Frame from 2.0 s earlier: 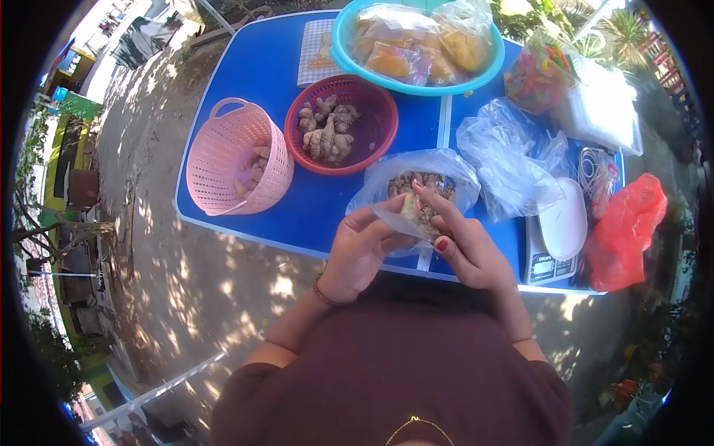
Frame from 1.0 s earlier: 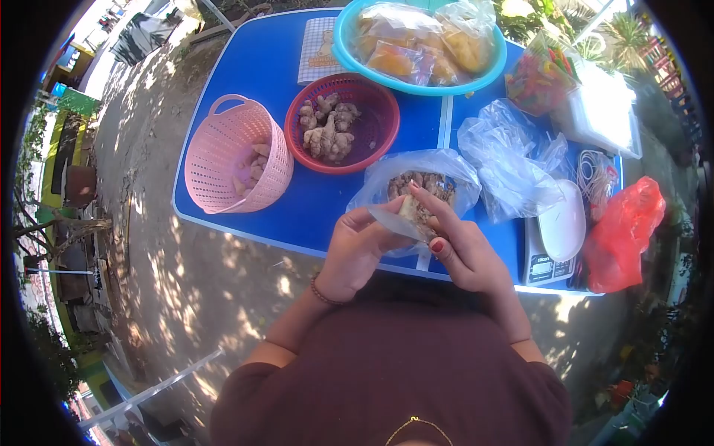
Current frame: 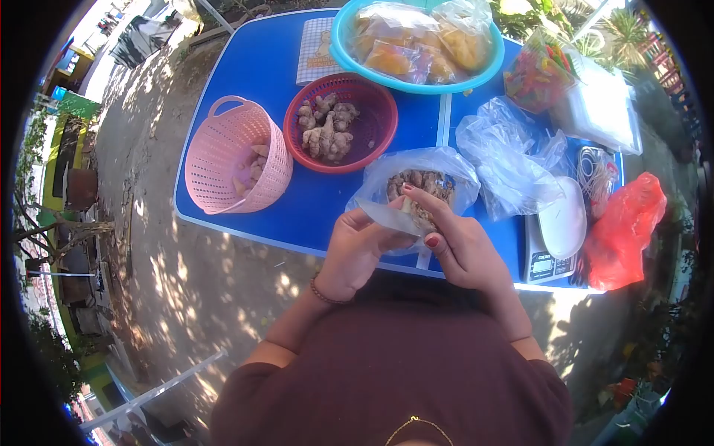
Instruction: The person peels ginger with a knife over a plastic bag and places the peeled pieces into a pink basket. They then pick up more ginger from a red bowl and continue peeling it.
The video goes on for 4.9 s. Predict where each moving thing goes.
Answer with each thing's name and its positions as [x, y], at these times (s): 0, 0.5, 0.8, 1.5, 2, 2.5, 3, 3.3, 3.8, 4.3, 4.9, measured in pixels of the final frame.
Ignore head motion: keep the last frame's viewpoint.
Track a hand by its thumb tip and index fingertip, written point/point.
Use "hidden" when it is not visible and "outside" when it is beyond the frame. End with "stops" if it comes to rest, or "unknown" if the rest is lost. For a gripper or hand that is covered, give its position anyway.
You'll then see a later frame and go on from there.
kitchen knife: [400, 221] [430, 211] [404, 217] [400, 223] [413, 202] [399, 223] [398, 223] [411, 211] [399, 210] [398, 224] [401, 224]
left hand: [392, 219]/[405, 205] [390, 212]/[403, 191] [390, 212]/[400, 191] [391, 215]/[394, 190] [389, 217]/[398, 196] [381, 216]/[398, 200] [395, 224]/[400, 204] [395, 223]/[401, 207] [394, 223]/[407, 209] [386, 214]/[399, 193] [382, 210]/[401, 195]
right hand: [426, 236]/[419, 185] [436, 223]/[421, 190] [429, 234]/[419, 196] [424, 240]/[417, 201] [425, 233]/[411, 203] [419, 243]/[415, 205] [426, 239]/[416, 205] [423, 237]/[415, 201] [423, 236]/[417, 202] [421, 243]/[417, 201] [421, 238]/[422, 190]

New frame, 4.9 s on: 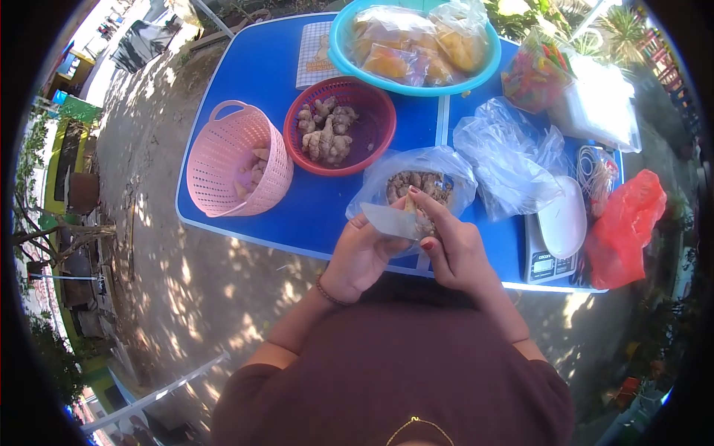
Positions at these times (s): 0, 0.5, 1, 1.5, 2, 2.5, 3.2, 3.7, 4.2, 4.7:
kitchen knife: [399, 224] [398, 218] [395, 215] [395, 214] [403, 211] [412, 205] [404, 225] [410, 204] [406, 211] [420, 188]
small ginger piece: [409, 207] [412, 206] [411, 215] [410, 225] [408, 233] [411, 227] [405, 205] [404, 222] [410, 232] [406, 216]
left hand: [381, 211]/[400, 196] [392, 222]/[405, 206] [393, 224]/[405, 208] [387, 221]/[403, 212] [391, 223]/[408, 215] [392, 222]/[414, 211] [396, 221]/[400, 196] [389, 224]/[398, 210] [398, 228]/[402, 211] [397, 224]/[403, 200]
right hand: [420, 238]/[420, 190] [420, 233]/[419, 193] [416, 233]/[417, 191] [417, 229]/[418, 194] [423, 231]/[422, 196] [430, 222]/[423, 195] [429, 240]/[420, 191] [423, 234]/[418, 187] [424, 232]/[421, 193] [433, 218]/[420, 188]

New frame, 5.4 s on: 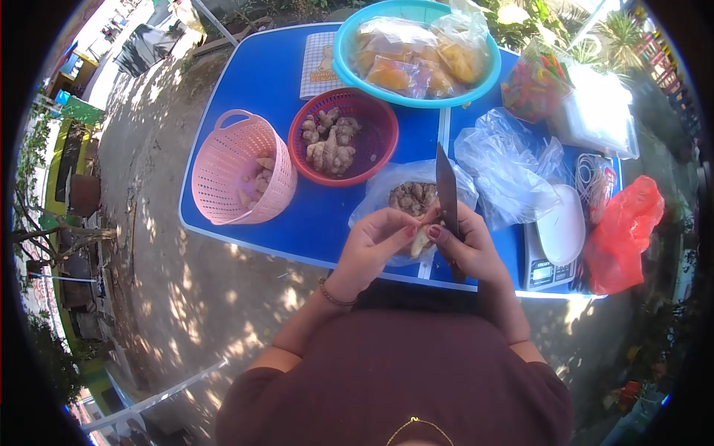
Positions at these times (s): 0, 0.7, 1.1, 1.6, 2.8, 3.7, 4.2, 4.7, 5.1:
kitchen knife: [448, 198] [404, 224] [403, 225] [402, 224] [401, 225] [410, 215] [398, 227] [395, 215] [415, 210]
small ginger piece: [421, 240] [415, 214] [413, 215] [414, 215] hidden [417, 234] [415, 228] stops
left hand: [408, 230]/[417, 223] [404, 228]/[408, 210] [407, 230]/[410, 214] [409, 234]/[408, 212] [404, 235]/[407, 219] [413, 243]/[414, 231] [409, 236]/[403, 214] stops
right hand: [432, 229]/[428, 218] [424, 237]/[425, 200] [422, 238]/[422, 208] [421, 239]/[422, 207] [419, 240]/[425, 208] [428, 232]/[427, 211] [417, 243]/[423, 201] [412, 233]/[419, 200] [423, 230]/[419, 203]

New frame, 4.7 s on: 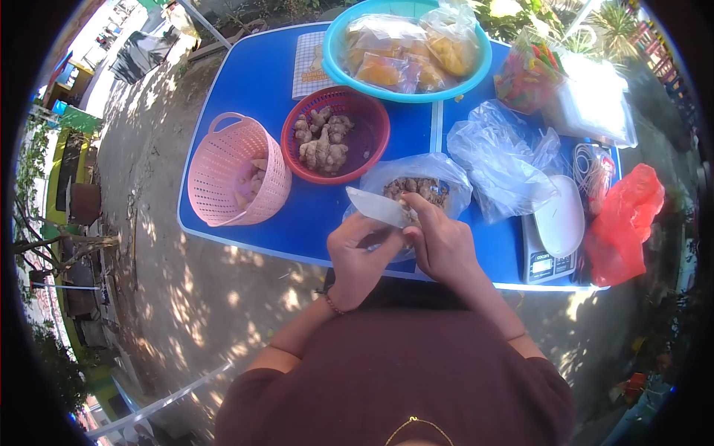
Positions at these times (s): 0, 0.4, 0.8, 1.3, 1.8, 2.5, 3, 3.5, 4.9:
kitchen knife: [387, 211] [406, 205] [394, 207] [409, 218] [413, 213] [425, 198] [391, 220] [397, 205] [392, 217]
left hand: [403, 235]/[397, 218] [401, 229]/[398, 213] [404, 238]/[400, 220] [395, 230]/[391, 212] [397, 229]/[394, 216] [389, 218]/[392, 197] [392, 224]/[390, 200] [402, 231]/[402, 212] [396, 224]/[396, 210]
right hand: [404, 228]/[411, 195] [414, 224]/[411, 198] [412, 226]/[415, 197] [428, 232]/[413, 203] [425, 230]/[411, 206] [442, 217]/[416, 200] [416, 237]/[413, 192] stops

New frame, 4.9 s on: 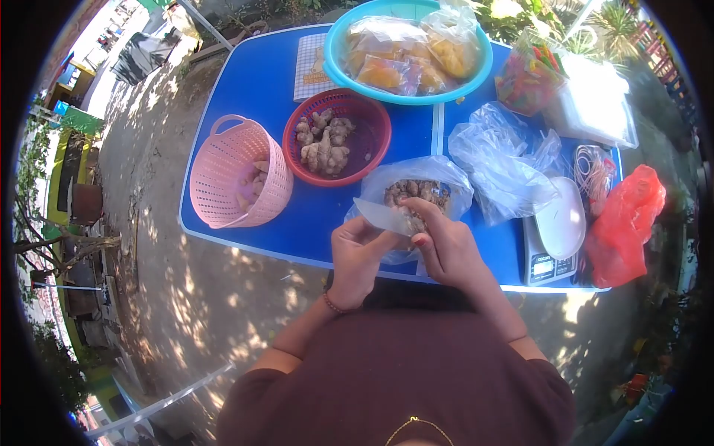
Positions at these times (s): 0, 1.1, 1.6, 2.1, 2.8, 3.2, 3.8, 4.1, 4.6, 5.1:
kitchen knife: [393, 220] [403, 214] [395, 206] [385, 215] [387, 218] [386, 223] [387, 216] [395, 218] [417, 198] [402, 210]
small ginger piece: [404, 212] [399, 234] [403, 235] [400, 214] [403, 221] [402, 215] [406, 220] [406, 222] [407, 225] [404, 235]
left hand: [397, 226]/[397, 213] [388, 221]/[400, 207] [391, 228]/[402, 214] [385, 220]/[394, 206] [383, 228]/[394, 216] [385, 220]/[394, 204] [394, 225]/[397, 214] [395, 231]/[398, 218] [394, 225]/[400, 215] [391, 231]/[404, 217]
right hand: [414, 235]/[412, 203] [418, 233]/[415, 201] [411, 230]/[415, 192] [406, 234]/[410, 199] [406, 236]/[410, 204] [405, 239]/[409, 202] [411, 232]/[412, 206] [415, 234]/[410, 210] [431, 225]/[414, 209] [422, 227]/[419, 202]

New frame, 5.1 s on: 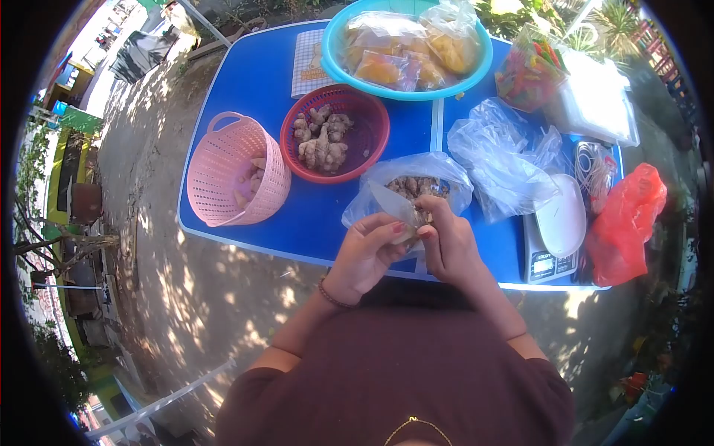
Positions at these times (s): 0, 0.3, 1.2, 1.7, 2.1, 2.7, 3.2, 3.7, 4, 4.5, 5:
kitchen knife: [400, 207] [414, 185] [406, 227] [406, 229] [409, 229] [421, 197] [403, 222] [421, 200] [411, 212] [430, 206] [413, 207]
small ginger piece: [403, 233] [399, 214] [398, 210] [401, 213] [406, 213] [400, 211] [402, 206] [405, 210] [400, 214] [404, 213] [395, 208]
left hand: [390, 229]/[402, 214] [386, 219]/[393, 193] [395, 227]/[393, 191] [394, 226]/[400, 195] [396, 225]/[404, 198] [389, 217]/[395, 187] [393, 223]/[393, 189] [392, 218]/[397, 190] [391, 217]/[393, 188] [392, 218]/[400, 192] [384, 210]/[395, 188]
right hand: [421, 225]/[417, 199] [428, 210]/[417, 198] [424, 243]/[410, 210] [427, 243]/[411, 213] [427, 242]/[415, 212] [440, 215]/[424, 196] [425, 242]/[421, 204] [433, 227]/[417, 201] [431, 232]/[422, 207] [434, 232]/[425, 193] [436, 226]/[427, 194]

